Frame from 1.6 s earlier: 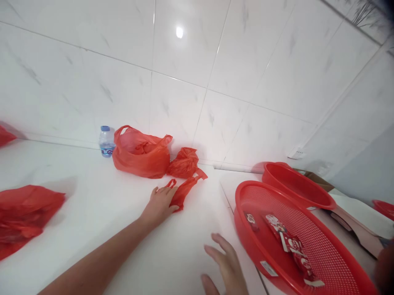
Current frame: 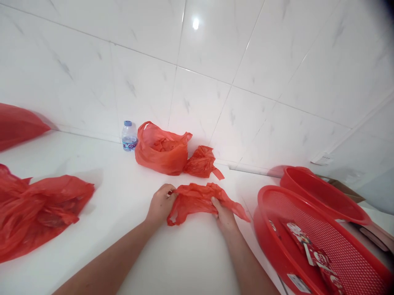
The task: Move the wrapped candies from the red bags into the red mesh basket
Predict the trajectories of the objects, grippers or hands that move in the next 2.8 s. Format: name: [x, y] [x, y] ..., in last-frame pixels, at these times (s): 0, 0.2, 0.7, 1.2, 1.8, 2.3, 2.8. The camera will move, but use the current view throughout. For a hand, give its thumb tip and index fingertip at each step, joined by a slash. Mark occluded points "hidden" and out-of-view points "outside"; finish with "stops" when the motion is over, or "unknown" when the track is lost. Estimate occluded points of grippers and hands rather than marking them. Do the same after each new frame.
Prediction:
empty red plastic bag: [200, 200] [198, 197] [190, 192] [186, 196] [194, 197] [203, 211] [196, 204]
left hand: [175, 193]/[176, 196] [165, 185]/[165, 189] [153, 181]/[155, 181] [173, 190]/[171, 185] [165, 188]/[163, 191] [177, 194]/[172, 198] [172, 186]/[169, 184]
right hand: [213, 198]/[212, 197] [214, 197]/[214, 196] [213, 199]/[214, 195] [203, 208]/[202, 210] [236, 197]/[235, 195] [194, 219]/[187, 213] [205, 209]/[211, 209]

